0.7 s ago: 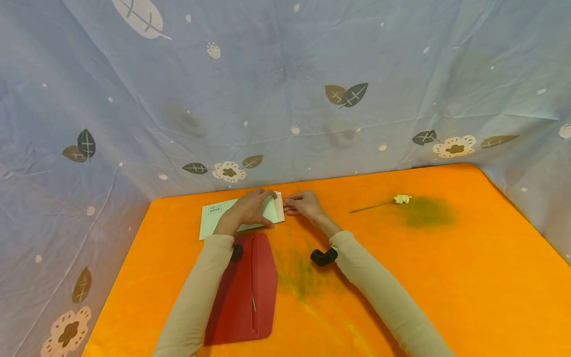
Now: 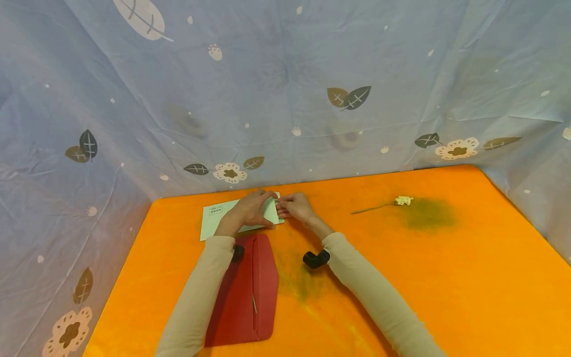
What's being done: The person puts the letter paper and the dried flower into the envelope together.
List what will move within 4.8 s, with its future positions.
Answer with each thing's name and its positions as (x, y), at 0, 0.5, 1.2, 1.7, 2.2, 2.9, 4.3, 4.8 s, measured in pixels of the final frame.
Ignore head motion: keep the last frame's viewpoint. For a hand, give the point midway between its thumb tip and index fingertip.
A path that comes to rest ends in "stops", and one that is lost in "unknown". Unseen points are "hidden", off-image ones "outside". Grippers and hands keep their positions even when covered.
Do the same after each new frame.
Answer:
pale yellow dried flower with stem: (395, 203) (395, 203) (395, 203) (395, 203) (395, 203) (395, 205) (362, 196) (337, 200)
right hand: (279, 202) (296, 201) (346, 192) (384, 187) (406, 185) (409, 195) (374, 194) (352, 197)

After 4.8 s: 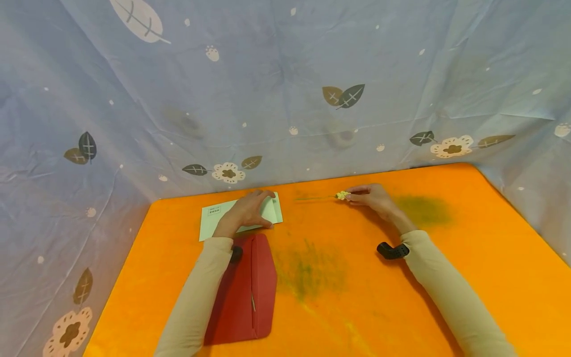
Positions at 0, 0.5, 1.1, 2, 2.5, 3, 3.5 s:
pale yellow dried flower with stem: (334, 197) (315, 198) (304, 198) (288, 199) (282, 200) (277, 202) hidden
right hand: (349, 194) (330, 193) (318, 193) (300, 194) (293, 196) (283, 199) unknown

